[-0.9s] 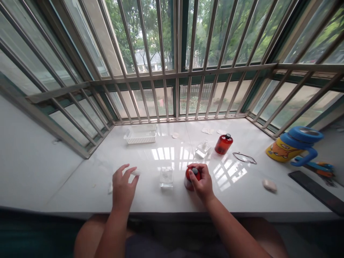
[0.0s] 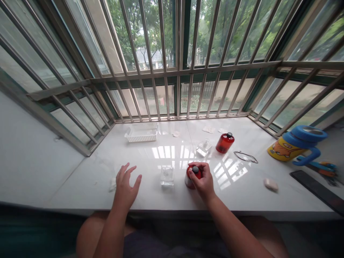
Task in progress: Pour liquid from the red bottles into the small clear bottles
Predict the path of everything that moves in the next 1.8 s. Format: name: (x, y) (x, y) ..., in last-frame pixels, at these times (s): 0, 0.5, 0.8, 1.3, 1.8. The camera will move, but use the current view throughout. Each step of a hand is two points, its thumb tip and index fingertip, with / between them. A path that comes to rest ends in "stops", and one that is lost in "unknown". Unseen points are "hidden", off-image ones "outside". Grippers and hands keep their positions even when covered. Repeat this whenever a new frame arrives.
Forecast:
small black bottle cap: (196, 169) (196, 169) (195, 169) (150, 158) (138, 172)
left hand: (138, 175)/(136, 168) (195, 174)/(199, 164) (199, 170)/(197, 168) (154, 159)/(150, 155) (140, 172)/(141, 171)

